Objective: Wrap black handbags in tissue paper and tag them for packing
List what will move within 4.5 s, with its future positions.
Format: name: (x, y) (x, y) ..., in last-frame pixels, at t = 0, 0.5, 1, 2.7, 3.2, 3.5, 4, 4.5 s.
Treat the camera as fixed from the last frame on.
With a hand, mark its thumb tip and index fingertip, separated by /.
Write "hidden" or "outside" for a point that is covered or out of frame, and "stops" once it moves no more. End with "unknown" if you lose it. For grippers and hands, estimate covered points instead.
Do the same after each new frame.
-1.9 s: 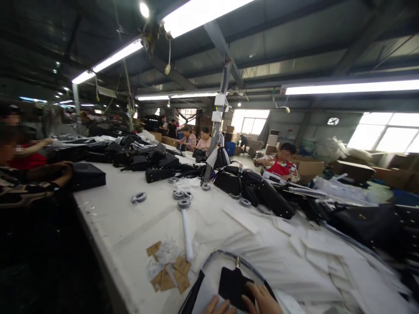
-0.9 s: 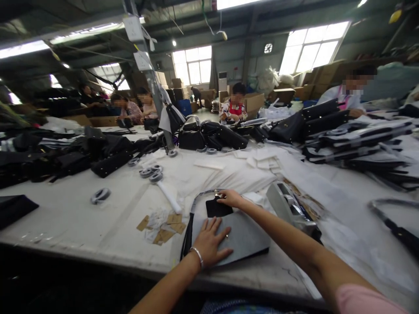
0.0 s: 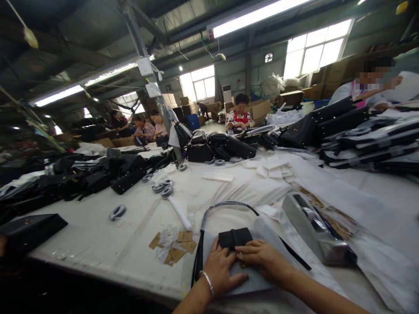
white rectangular foam pad: (217, 177) (217, 177) (217, 177) (213, 180) (230, 258) (231, 257) (234, 255) (235, 259)
left hand: (248, 279)/(243, 251) (237, 265)/(236, 254) (241, 281)/(249, 271) (237, 281)/(243, 276) (229, 282)/(242, 270) (231, 282)/(242, 269) (241, 285)/(243, 260) (250, 286)/(244, 256)
right hand: (243, 264)/(234, 260) (243, 261)/(235, 255) (244, 260)/(236, 258) (224, 186)/(223, 173) (257, 266)/(240, 247) (261, 269)/(236, 256) (252, 276)/(239, 256) (195, 221)/(194, 219)

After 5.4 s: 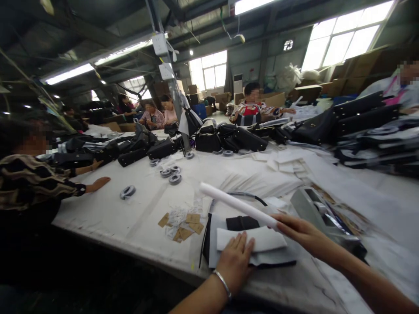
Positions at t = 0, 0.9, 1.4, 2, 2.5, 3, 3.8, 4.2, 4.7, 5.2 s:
black handbag with tissue cover: (245, 242) (242, 237) (240, 238) (241, 241) (239, 240) (232, 237) (232, 235) (234, 236) (240, 238) (242, 241)
white rectangular foam pad: (251, 240) (246, 236) (245, 239) (246, 240) (243, 240) (237, 233) (236, 231) (236, 231) (243, 236) (244, 241)
long bundle of white paper strips: (241, 207) (339, 260) stops
translucent tissue paper strip: hidden hidden hidden hidden hidden (316, 262) (308, 272) (284, 304) (274, 290) (274, 304)
left hand: (254, 268)/(253, 238) (247, 263)/(253, 238) (249, 259)/(258, 243) (252, 258)/(265, 243) (250, 260)/(261, 244) (248, 252)/(250, 232) (246, 250)/(248, 231) (247, 251)/(249, 231) (248, 255)/(260, 243) (247, 258)/(265, 251)
right hand: (276, 225)/(265, 220) (295, 270)/(280, 263) (280, 258)/(268, 249) (303, 281)/(301, 261) (285, 263)/(284, 248) (294, 266)/(285, 252) (308, 293)/(305, 297) (259, 259)/(257, 246) (316, 268)/(304, 265) (256, 211)/(262, 210)

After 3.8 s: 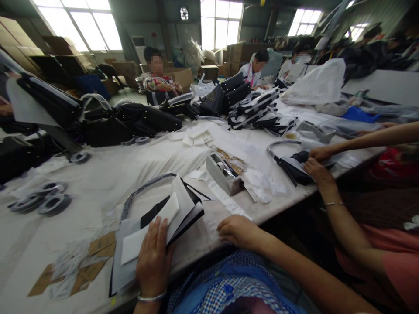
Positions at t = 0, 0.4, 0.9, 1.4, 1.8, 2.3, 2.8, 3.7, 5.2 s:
black handbag with tissue cover: (156, 231) (158, 231) (165, 228) (169, 229) (169, 229) (171, 229) (169, 227) (166, 227) (163, 230)
white rectangular foam pad: (153, 229) (153, 229) (164, 227) (168, 230) (167, 230) (169, 231) (166, 229) (166, 227) (161, 231)
translucent tissue paper strip: (215, 222) (206, 256) (196, 254) (201, 261) (204, 257) (205, 259) (204, 263) (197, 249) (200, 246)
left hand: (169, 238)/(164, 221) (171, 238)/(165, 221) (173, 240)/(179, 224) (174, 243)/(186, 227) (172, 244)/(186, 226) (173, 242)/(186, 227) (170, 242)/(184, 225) (173, 239)/(184, 222) (186, 238)/(194, 223)
right hand: (219, 235)/(218, 239) (188, 233)/(185, 223) (222, 213)/(216, 216) (178, 192)/(184, 188) (182, 194)/(187, 185) (178, 196)/(183, 187) (176, 191)/(179, 189) (203, 225)/(190, 230) (178, 210)/(185, 204)

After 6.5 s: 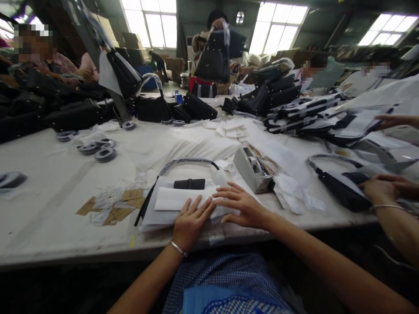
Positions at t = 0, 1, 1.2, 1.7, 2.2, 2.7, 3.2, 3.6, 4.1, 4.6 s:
translucent tissue paper strip: (215, 231) (215, 232) (213, 231) (216, 235) (214, 229) (218, 241) (216, 221) (213, 201) (212, 202) (215, 198)
right hand: (220, 219)/(211, 201) (226, 237)/(217, 230) (223, 241)/(213, 234) (224, 253)/(217, 249) (219, 234)/(213, 228) (228, 250)/(218, 252) (227, 218)/(217, 220) (214, 196)/(212, 199) (212, 196)/(213, 197) (256, 165)/(254, 163)

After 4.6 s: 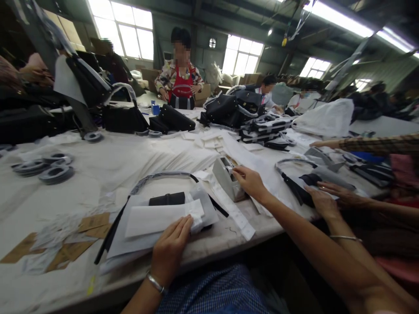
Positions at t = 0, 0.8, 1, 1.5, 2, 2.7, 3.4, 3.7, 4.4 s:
piece of clear tape: hidden (244, 176) (252, 193) (253, 198) (236, 215) (192, 213) (192, 213) (191, 211) hidden
right hand: (232, 175)/(230, 173) (245, 172)/(245, 179) (252, 194)/(253, 200) (252, 196)/(252, 200) (234, 215)/(234, 215) (193, 216)/(193, 214) (188, 213)/(191, 201) (186, 205)/(190, 195) (182, 200)/(186, 197)

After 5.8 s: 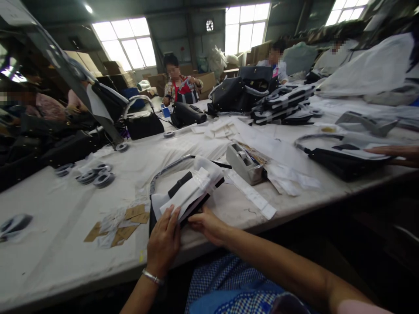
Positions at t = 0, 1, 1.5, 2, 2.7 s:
black handbag with tissue cover: (187, 196) (183, 195) (183, 194) (177, 189) (189, 203)
white rectangular foam pad: (187, 192) (180, 191) (179, 190) (169, 184) (192, 198)
translucent tissue paper strip: (208, 178) (199, 176) (197, 175) (185, 177) (213, 183)
translucent tissue paper strip: hidden (238, 181) (229, 224) (211, 244) (202, 258)
left hand: (178, 226)/(178, 209) (175, 226)/(168, 211) (174, 225)/(166, 212) (169, 222)/(153, 211) (182, 227)/(191, 213)
right hand: (192, 220)/(192, 204) (247, 189)/(245, 191) (233, 226)/(230, 226) (180, 223)/(176, 203) (181, 188)/(177, 188)

